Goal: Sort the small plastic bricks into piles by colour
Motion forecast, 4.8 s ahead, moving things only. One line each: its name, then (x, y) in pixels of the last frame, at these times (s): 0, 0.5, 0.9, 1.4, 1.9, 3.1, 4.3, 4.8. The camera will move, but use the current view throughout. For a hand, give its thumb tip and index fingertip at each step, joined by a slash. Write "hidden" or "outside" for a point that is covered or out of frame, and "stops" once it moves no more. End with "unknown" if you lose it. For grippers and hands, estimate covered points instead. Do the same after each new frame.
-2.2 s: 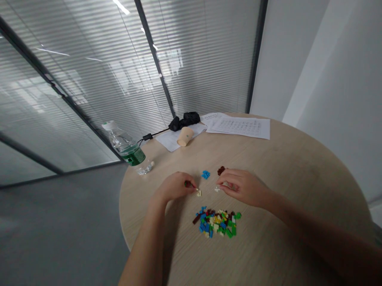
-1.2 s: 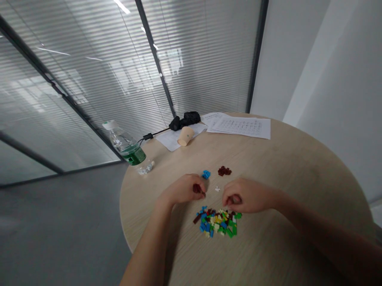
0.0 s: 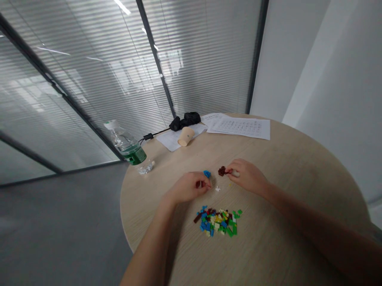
green brick: (240, 211) (240, 211) (240, 211) (240, 211) (235, 212) (190, 176) hidden hidden
green brick: hidden hidden hidden hidden hidden (234, 212) (230, 210) (230, 205)
left hand: (206, 188)/(210, 190) (207, 190)/(211, 191) (209, 194)/(213, 194) (209, 194)/(214, 196) (211, 195)/(214, 197) (190, 175)/(190, 177) (193, 180)/(194, 180) (192, 180)/(193, 181)
right hand: (229, 174)/(227, 175) (227, 174)/(225, 174) (229, 174)/(228, 175) (233, 184)/(232, 187) (239, 212)/(234, 215) (226, 179)/(221, 178) (237, 210)/(231, 213) (236, 205)/(233, 208)

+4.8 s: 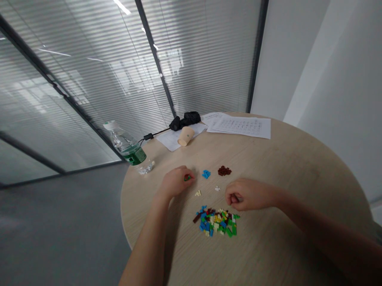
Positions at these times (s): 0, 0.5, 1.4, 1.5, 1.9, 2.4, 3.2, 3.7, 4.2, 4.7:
green brick: (230, 205) (219, 189) (186, 179) (186, 179) hidden hidden hidden hidden hidden hidden
green brick: (238, 216) (238, 216) (238, 216) (238, 216) (234, 213) (229, 199) (189, 177) (187, 179) hidden hidden
left hand: (192, 180)/(193, 181) (217, 190)/(218, 194) (184, 181)/(183, 183) (184, 181)/(183, 183) (187, 179)/(184, 181) (209, 183)/(208, 188) (191, 175)/(190, 178) (186, 179)/(183, 181) (188, 178)/(184, 179) (195, 178)/(193, 179)
right hand: (236, 204)/(233, 208) (224, 192)/(224, 193) (224, 187)/(223, 190) (224, 188)/(223, 191) (240, 216)/(234, 215) (234, 200)/(230, 201) (223, 187)/(219, 184) (224, 187)/(220, 187) (226, 208)/(224, 211) (225, 212)/(223, 216)

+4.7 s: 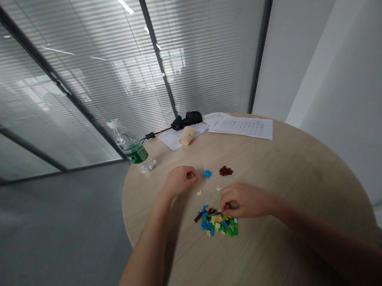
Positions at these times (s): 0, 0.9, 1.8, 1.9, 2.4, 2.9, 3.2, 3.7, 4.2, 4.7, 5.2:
green brick: hidden (220, 213) (201, 177) (188, 176) (187, 177) hidden hidden hidden hidden hidden hidden
cream brick: hidden hidden hidden hidden (219, 210) (220, 210) (221, 209) (220, 194) (207, 186) (199, 190) hidden
left hand: (197, 177)/(195, 179) (209, 186)/(208, 190) (199, 179)/(200, 181) (188, 175)/(189, 176) (185, 177)/(184, 178) (186, 176)/(185, 178) (187, 176)/(185, 178) (215, 189)/(213, 192) (206, 188)/(208, 191) (197, 192)/(197, 192) (199, 189)/(204, 189)
right hand: (226, 213)/(224, 216) (224, 214)/(221, 216) (223, 185)/(219, 184) (224, 184)/(219, 183) (223, 194)/(222, 196) (227, 207)/(221, 213) (227, 208)/(222, 213) (221, 194)/(221, 195) (223, 191)/(217, 190) (223, 192)/(218, 191) (223, 201)/(220, 205)

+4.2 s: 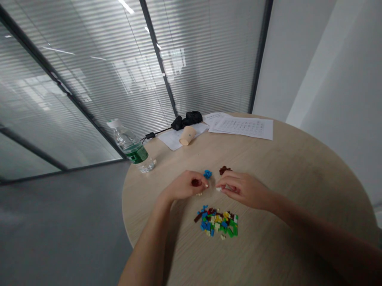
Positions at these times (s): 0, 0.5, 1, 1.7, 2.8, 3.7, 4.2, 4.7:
cream brick: (207, 186) (199, 190) hidden hidden hidden hidden hidden hidden
cream brick: hidden hidden hidden (219, 204) (200, 192) hidden hidden hidden
left hand: (205, 188)/(208, 191) (196, 192)/(197, 192) (199, 189)/(204, 189) (206, 187)/(209, 189) (199, 195)/(199, 194) (203, 198)/(204, 197) (205, 182)/(206, 184) (201, 174)/(202, 178)
right hand: (222, 191)/(217, 190) (223, 192)/(218, 191) (223, 201)/(220, 205) (221, 203)/(221, 207) (222, 192)/(217, 193) (229, 222)/(225, 218) (224, 215)/(224, 218) (230, 215)/(226, 218)

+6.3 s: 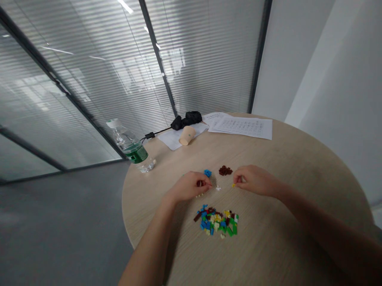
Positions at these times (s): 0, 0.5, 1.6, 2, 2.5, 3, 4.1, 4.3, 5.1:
yellow brick: (227, 214) (227, 212) (227, 211) (226, 205) (220, 189) (211, 179) (219, 181) (221, 181) (235, 182)
left hand: (209, 187)/(211, 190) (209, 186)/(210, 190) (212, 189)/(213, 193) (205, 181)/(208, 183) (218, 193)/(216, 192) (208, 178)/(207, 181) (220, 181)/(219, 184) (221, 182)/(221, 185) (213, 183)/(214, 187)
right hand: (239, 184)/(237, 186) (230, 207)/(227, 213) (235, 209)/(233, 211) (229, 204)/(230, 205) (224, 190)/(223, 189) (222, 186)/(221, 186) (222, 183)/(223, 183) (224, 182)/(224, 185) (240, 180)/(236, 183)

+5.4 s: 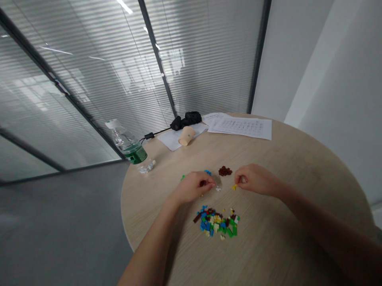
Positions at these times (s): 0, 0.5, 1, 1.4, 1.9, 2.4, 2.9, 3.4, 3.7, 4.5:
yellow brick: (224, 210) (224, 210) (226, 197) (233, 186) hidden hidden hidden hidden hidden hidden
yellow brick: (232, 210) (232, 210) (232, 210) (232, 210) (232, 210) (231, 211) (229, 205) (235, 185) (236, 187) hidden
left hand: (212, 185)/(214, 189) (213, 187)/(215, 191) (213, 190)/(215, 194) (212, 204)/(216, 205) (211, 213)/(217, 213) (212, 209)/(217, 211) (212, 207)/(218, 208) (214, 207)/(218, 207) (215, 211)/(218, 210) (213, 199)/(216, 204)
right hand: (241, 184)/(237, 187) (230, 198)/(227, 201) (230, 195)/(229, 199) (237, 185)/(237, 187) (234, 205)/(231, 209) (237, 210)/(233, 214) (235, 204)/(233, 208) (242, 184)/(240, 187) (241, 186)/(238, 188) (226, 233)/(219, 227)

